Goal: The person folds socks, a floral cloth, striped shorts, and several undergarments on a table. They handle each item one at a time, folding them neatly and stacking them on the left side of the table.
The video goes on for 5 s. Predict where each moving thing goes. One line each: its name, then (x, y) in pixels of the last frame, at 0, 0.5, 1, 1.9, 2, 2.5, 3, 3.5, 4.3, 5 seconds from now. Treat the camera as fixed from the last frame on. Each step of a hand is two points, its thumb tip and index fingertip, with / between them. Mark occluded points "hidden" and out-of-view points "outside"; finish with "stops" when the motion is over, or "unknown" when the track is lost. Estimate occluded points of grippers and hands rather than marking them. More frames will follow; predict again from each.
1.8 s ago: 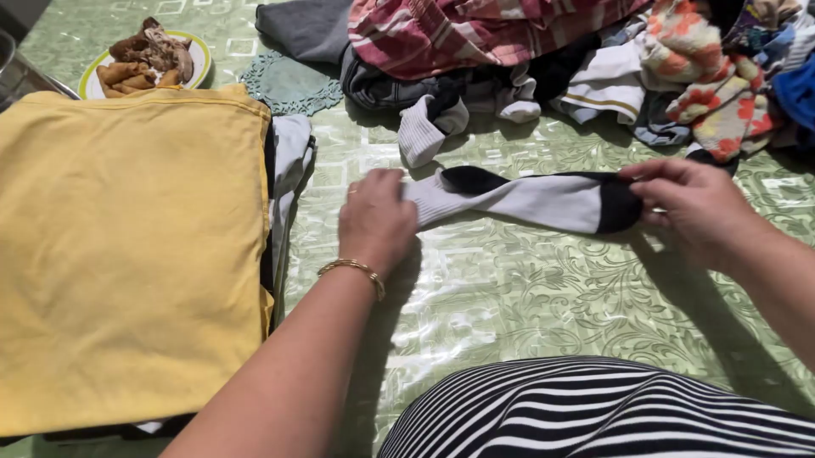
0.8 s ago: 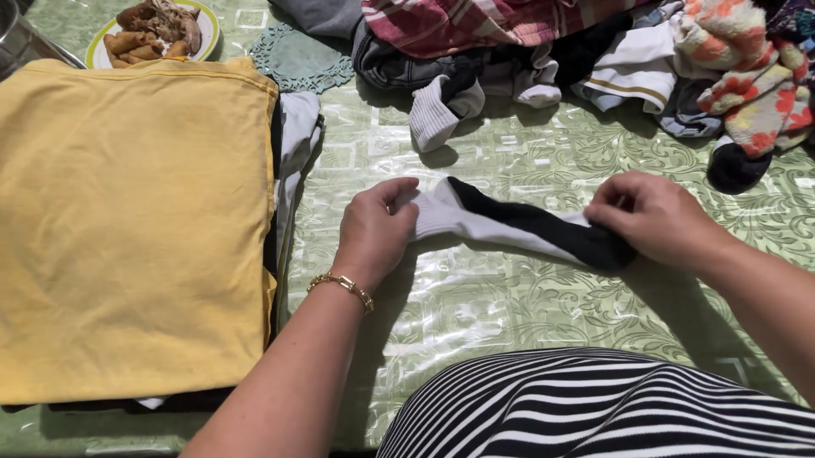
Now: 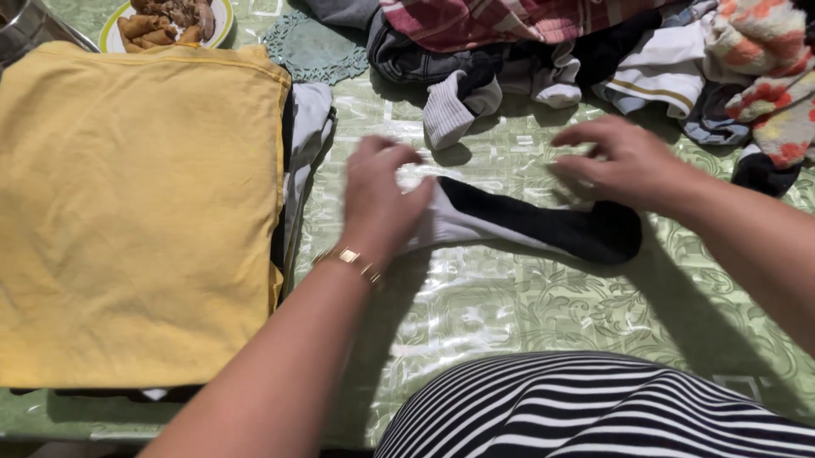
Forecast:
white sock with black sole: (516, 223) (516, 223) (516, 223) (516, 223) (516, 223) (514, 220) (542, 221) (547, 211) (498, 230) (530, 216)
white sock with black sole: (455, 104) (463, 147) (476, 176) (524, 186) (518, 214) (514, 241) (533, 249) (534, 242) (497, 263) (513, 227)
left hand: (431, 182)/(420, 162) (450, 144)/(443, 134) (440, 131)/(481, 117) (375, 183)/(388, 165) (372, 207)/(394, 200) (433, 239)/(410, 208) (487, 280)/(470, 235) (487, 276)/(471, 235) (482, 266)/(467, 230) (485, 218)/(473, 180)
right hand: (556, 165)/(556, 149) (507, 112)/(503, 113) (493, 120)/(463, 145) (663, 154)/(657, 153) (645, 179)/(638, 183) (603, 253)/(613, 245) (595, 229)/(608, 203) (592, 210)/(615, 198) (510, 250)/(526, 215) (524, 214)/(519, 198)

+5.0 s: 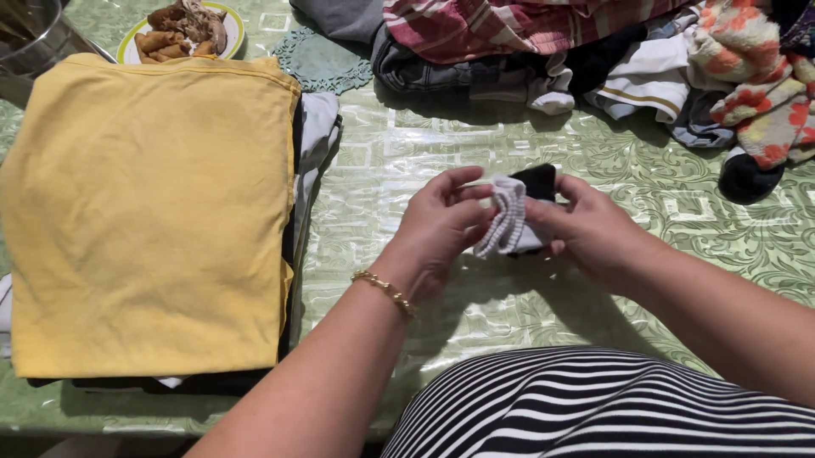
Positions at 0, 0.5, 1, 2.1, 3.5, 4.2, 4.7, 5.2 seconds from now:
white sock with black sole: (531, 191) (530, 168) (516, 181) (492, 189) hidden hidden hidden hidden
white sock with black sole: (516, 216) (521, 197) (518, 190) (494, 209) (358, 95) stops
black sock with white cuff: hidden (498, 78) (498, 78) (498, 78) (501, 94) (486, 210) (508, 193) (511, 210)
left hand: (489, 208)/(477, 173) (517, 197)/(503, 192) (490, 173)/(491, 178) (457, 170)/(454, 177) (445, 167)/(441, 160) (450, 228)/(455, 201) (457, 211)/(464, 189) (499, 267)/(506, 228)
right hand: (526, 205)/(522, 192) (529, 177)/(522, 175) (528, 171)/(524, 167) (501, 167)/(463, 179) (507, 160)/(511, 152) (528, 171)/(535, 118) (563, 192)/(565, 160) (562, 148)/(574, 107)

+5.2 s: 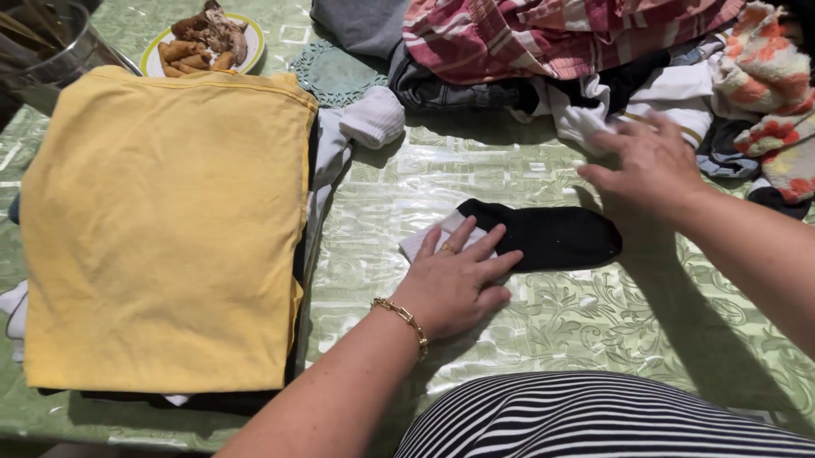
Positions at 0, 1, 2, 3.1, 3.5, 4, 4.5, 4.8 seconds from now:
white sock with black sole and toe: (582, 114) (499, 215) (577, 271) (720, 349) outside stops
white sock with black sole and toe: (777, 197) (777, 197) (777, 197) (754, 209) outside (789, 283) outside outside
left hand: (507, 297)/(516, 255) (442, 233)/(447, 202) (424, 273)/(440, 252) (615, 353)/(625, 326) (758, 306)/(707, 277) (747, 259)/(734, 236) (758, 260)/(792, 245) (698, 247)/(768, 250)
right hand: (578, 175)/(591, 133) (535, 209)/(529, 191) (676, 216)/(667, 214) (736, 257)/(719, 223) outside/(772, 245) (793, 295)/(786, 225) outside/(780, 249) outside

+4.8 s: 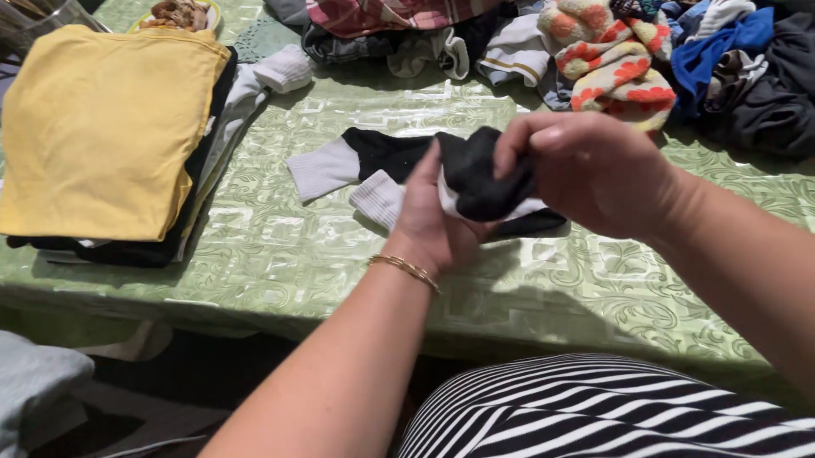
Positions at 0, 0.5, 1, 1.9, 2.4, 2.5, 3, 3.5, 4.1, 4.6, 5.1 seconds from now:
white sock with black sole and toe: (516, 219) (516, 219) (516, 219) (516, 219) (516, 219) (516, 219) (516, 219) (506, 236) (500, 232) (502, 228) (494, 227)
white sock with black sole and toe: (484, 176) (461, 173) (474, 199) (492, 202) (517, 179) (514, 155) (519, 195) (507, 201) (494, 210) (492, 212) (484, 217)
left hand: (436, 135)/(496, 138) (358, 157)/(328, 146) (382, 181)/(370, 167) (445, 231)/(414, 200) (452, 210)/(449, 196) (443, 189)/(451, 169) (455, 251)/(460, 233) (460, 261)/(458, 260) (446, 221)/(417, 190) (430, 220)/(411, 199) (432, 238)/(409, 220)
right hand: (527, 149)/(506, 169) (567, 173)/(557, 153) (563, 177)/(553, 159) (562, 174)/(561, 154) (603, 140)/(592, 132) (611, 131)/(602, 123) (600, 141)/(604, 140) (580, 161)/(581, 136) (554, 191)/(553, 165) (548, 184)/(560, 157) (513, 199)/(537, 158)

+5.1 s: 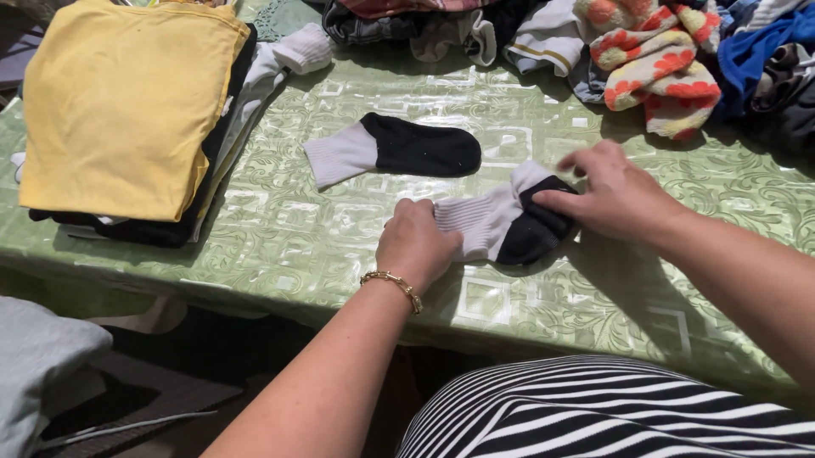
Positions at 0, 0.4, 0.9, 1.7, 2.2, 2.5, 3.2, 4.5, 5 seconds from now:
white sock with black sole and toe: (522, 230) (524, 214) (524, 224) (523, 181) (511, 182) (511, 160) hidden hidden hidden
white sock with black sole and toe: (509, 216) (512, 200) (511, 207) (508, 151) (501, 147) (512, 133) (531, 149) (333, 128) (331, 93)
left hand: (453, 235)/(429, 215) (478, 220)/(460, 212) (495, 199)/(491, 200) (487, 150)/(483, 149) (491, 135)/(479, 145) (481, 122)/(478, 128) (484, 95)/(485, 116) (305, 70)/(308, 93) (316, 84)/(318, 75)
right hand: (541, 199)/(570, 156) (536, 201)/(548, 169) (516, 203)/(540, 169) (535, 120)/(517, 132) (522, 129)/(517, 130) (504, 157)/(509, 124) (532, 100)/(488, 114) (317, 78)/(310, 101) (336, 100)/(340, 104)

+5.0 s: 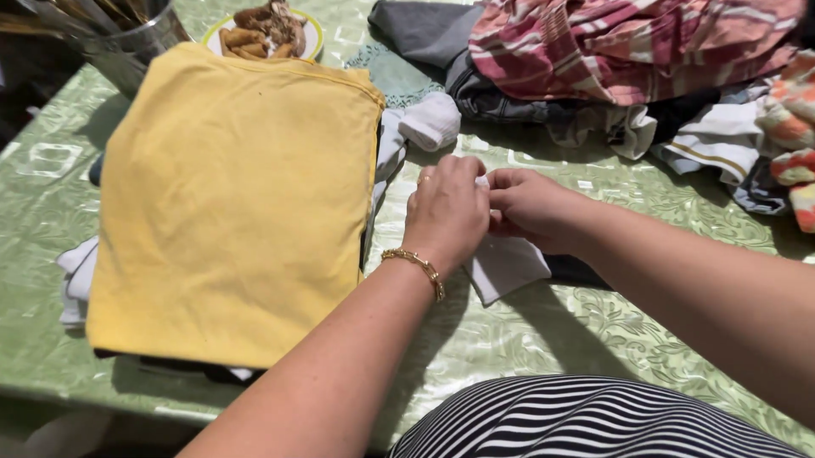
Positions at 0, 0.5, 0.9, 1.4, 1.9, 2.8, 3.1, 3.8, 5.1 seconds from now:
black sock with white cuff: (541, 265) (541, 265) (561, 250) (583, 268) (806, 331) (806, 331) (806, 331) outside outside
white sock with black sole and toe: (483, 193) (442, 179) (410, 168) stops
orange floral cloth: (791, 140) (791, 140) (791, 140) (791, 140) (770, 144) (611, 225) (621, 238) (545, 285) (563, 263)
left hand: (481, 188)/(479, 175) (430, 168)/(437, 169) (522, 237)/(533, 213) (578, 318)/(572, 270) (698, 339)/(679, 285) (547, 210)/(552, 205) (595, 251)/(594, 248) (503, 275)/(494, 268) (476, 252)/(489, 214)
right hand: (476, 197)/(476, 200) (510, 184)/(506, 167) (612, 250)/(629, 224) (689, 260)/(687, 250) (776, 238)/outside (795, 297)/(749, 268) (753, 247)/(751, 211) (793, 276)/(780, 250) (701, 211)/(692, 210)

